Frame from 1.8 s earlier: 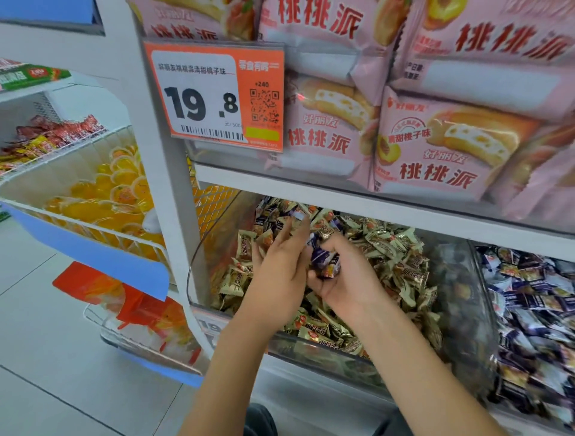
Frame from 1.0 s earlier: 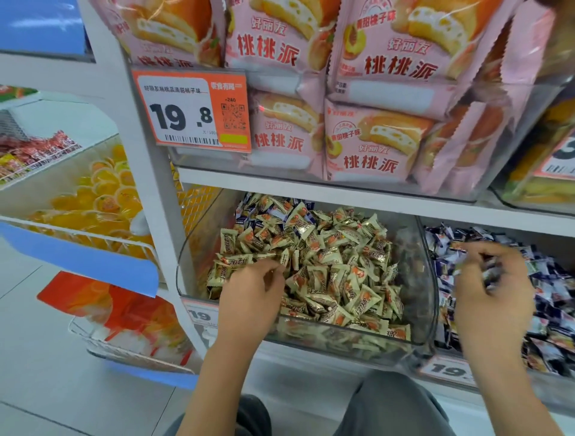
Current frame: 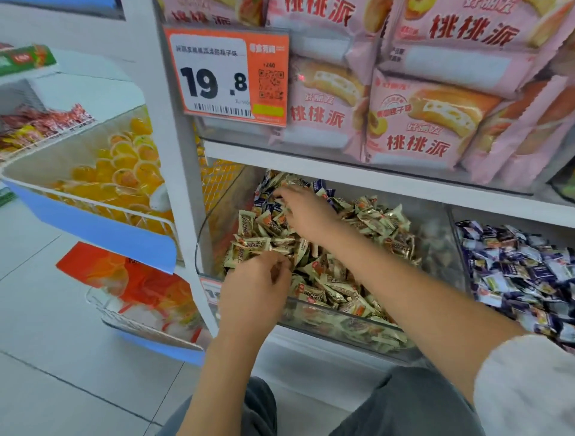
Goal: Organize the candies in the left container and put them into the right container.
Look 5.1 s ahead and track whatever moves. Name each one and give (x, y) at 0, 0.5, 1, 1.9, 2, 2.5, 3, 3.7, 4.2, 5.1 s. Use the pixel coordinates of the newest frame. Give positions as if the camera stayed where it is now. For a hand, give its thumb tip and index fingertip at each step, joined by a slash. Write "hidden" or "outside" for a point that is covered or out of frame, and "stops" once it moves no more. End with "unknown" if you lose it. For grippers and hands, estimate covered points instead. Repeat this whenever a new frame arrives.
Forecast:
bunch of purple-and-white candies: hidden hidden hidden hidden hidden hidden hidden (270, 219) (270, 219) (257, 211)
left hand: (285, 260)/(289, 267) (286, 251)/(291, 256) (287, 250)/(293, 256) (287, 210)/(283, 199) (270, 209)/(274, 206) (305, 229)/(297, 205) (300, 235)/(299, 216) (301, 259)/(320, 251) (278, 261)/(295, 255) (271, 253)/(285, 249)
right hand: (292, 213)/(275, 191) (288, 245)/(295, 250) (270, 232)/(269, 210) (290, 220)/(282, 216) (292, 220)/(287, 219) (299, 215)/(286, 209) (317, 210)/(323, 180) (478, 243)/(455, 235) (362, 228)/(350, 224) (258, 223)/(249, 196)

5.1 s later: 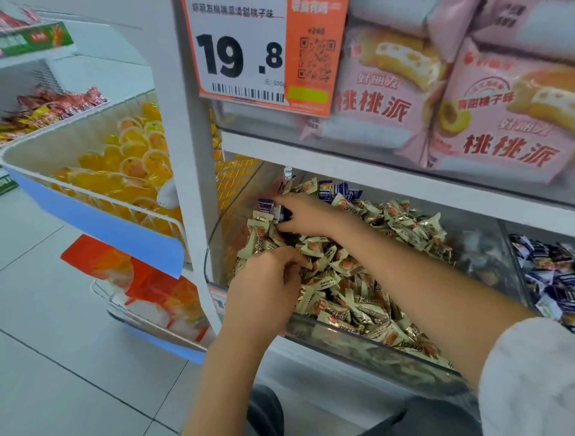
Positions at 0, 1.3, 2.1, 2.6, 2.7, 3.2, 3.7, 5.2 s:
bunch of purple-and-white candies: (276, 211) (346, 217) hidden hidden hidden hidden hidden hidden
bunch of purple-and-white candies: hidden hidden (328, 198) (328, 198) (328, 198) (328, 198) (312, 214) (406, 255)
left hand: (291, 263)/(307, 258) (285, 262)/(303, 262) (296, 279)/(314, 279) (287, 282)/(309, 284) (282, 285)/(305, 285) (274, 271)/(295, 274) (273, 272)/(292, 273) (358, 264)/(352, 241)
right hand: (276, 224)/(267, 193) (333, 207)/(331, 199) outside (489, 284)/(475, 263) (385, 253)/(369, 238) (325, 225)/(321, 215) (312, 203)/(302, 198) (381, 259)/(377, 242)

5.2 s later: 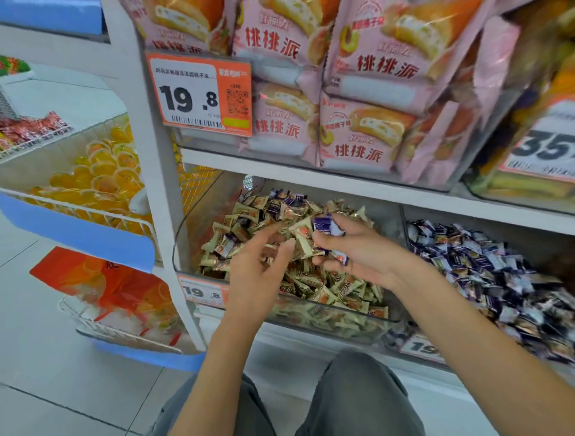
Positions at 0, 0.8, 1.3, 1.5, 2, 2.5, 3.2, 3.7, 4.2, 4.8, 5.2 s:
purple-and-white wrapped candy: (226, 245) (226, 245) (229, 247) (229, 249) (328, 206) hidden hidden hidden hidden hidden hidden
bunch of purple-and-white candies: (287, 198) (287, 198) (287, 198) (287, 198) (287, 198) (287, 198) (280, 197) (274, 196) (299, 218) hidden hidden
left hand: (291, 240)/(288, 226) (277, 260)/(281, 248) (221, 270)/(229, 262) (220, 262)/(230, 257) (239, 260)/(247, 250) (269, 272)/(278, 266) (251, 236)/(256, 226) (250, 238)/(253, 224) (263, 227)/(266, 223) (273, 245)/(279, 238) (264, 252)/(273, 245)
right hand: (309, 237)/(306, 225) (447, 255)/(447, 228) (230, 249)/(223, 230) (217, 258)/(221, 243) (331, 205)/(333, 204) (392, 254)/(382, 246) (253, 216)/(262, 188) (259, 203)/(262, 203) (286, 201)/(273, 201) (445, 233)/(442, 214) (404, 281)/(397, 257)

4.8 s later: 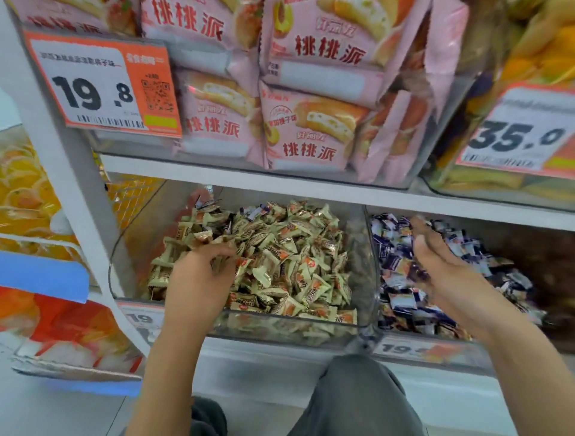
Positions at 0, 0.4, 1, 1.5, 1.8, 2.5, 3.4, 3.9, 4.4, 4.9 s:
purple-and-white wrapped candy: (256, 212) (256, 212) (244, 213) (235, 214) (230, 214) hidden hidden hidden hidden hidden
bunch of purple-and-white candies: hidden hidden hidden hidden hidden hidden hidden hidden (209, 218) (229, 216)
gold wrapped candy: hidden hidden hidden hidden hidden hidden hidden (233, 211) (235, 209) (243, 218)
gold wrapped candy: hidden hidden hidden hidden hidden hidden hidden hidden (248, 242) (256, 251)
left hand: (231, 257)/(238, 248) (222, 265)/(232, 256) (214, 273)/(224, 263) (217, 266)/(226, 261) (214, 260)/(219, 258) (219, 278)/(229, 267) (216, 273)/(228, 267) (215, 245)/(208, 223) (229, 230)/(219, 225) (207, 232)/(193, 210)
right hand: (408, 231)/(404, 210) (372, 279)/(364, 254) (233, 214)/(219, 216) (211, 231)/(204, 222) (226, 219)/(215, 207) (352, 255)/(333, 239) (229, 230)/(226, 203) (212, 228)/(213, 205) (206, 225)/(207, 219) (223, 224)/(222, 210)

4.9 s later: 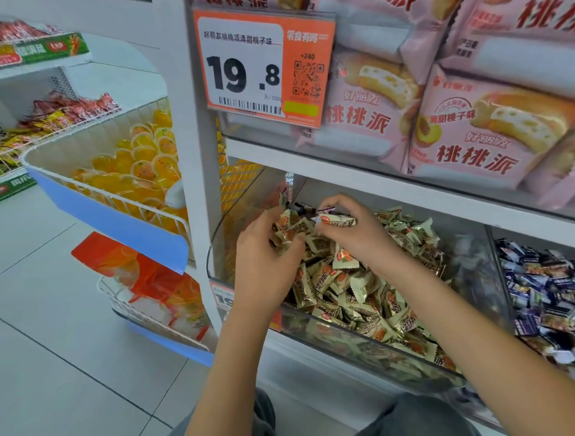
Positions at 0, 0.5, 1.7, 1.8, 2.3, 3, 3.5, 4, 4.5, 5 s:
bunch of purple-and-white candies: (322, 215) (332, 229) (422, 253) (450, 263) hidden hidden hidden hidden hidden hidden
gold wrapped candy: (337, 219) (313, 217) hidden hidden hidden hidden hidden hidden hidden hidden
gold wrapped candy: (345, 257) (354, 272) hidden hidden hidden hidden hidden hidden hidden hidden
left hand: (302, 229)/(291, 204) (305, 217)/(307, 218) (306, 246)/(306, 243) (309, 249)/(311, 240) (308, 258)/(313, 245) (295, 250)/(300, 238) (293, 261)/(299, 251) (292, 251)/(308, 247) (324, 242)/(311, 228) (317, 248)/(308, 230)
right hand: (315, 223)/(316, 207) (307, 244)/(307, 222) (417, 215)/(409, 222) (451, 220)/(448, 232) outside/(538, 261) (335, 233)/(319, 223) (427, 243)/(410, 227) (467, 274)/(442, 255) (300, 209)/(293, 195) (299, 216)/(297, 210)

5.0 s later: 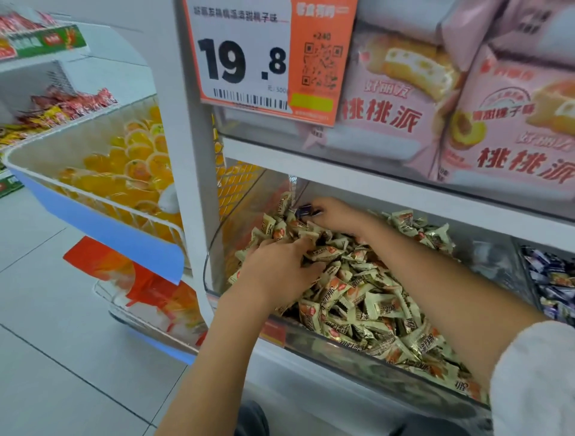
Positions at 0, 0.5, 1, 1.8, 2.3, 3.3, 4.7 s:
bunch of purple-and-white candies: (306, 212) (350, 213) hidden hidden hidden hidden hidden
left hand: (324, 257)/(314, 235) (323, 259)/(313, 242) (318, 258)/(311, 244) (316, 260)/(314, 252) (316, 259)/(314, 250) (309, 249)/(310, 248) (342, 267)/(338, 243)
right hand: (303, 219)/(301, 211) (332, 205)/(328, 207) outside/(551, 295) (308, 217)/(287, 189) (305, 225)/(280, 208) (295, 212)/(292, 209) outside

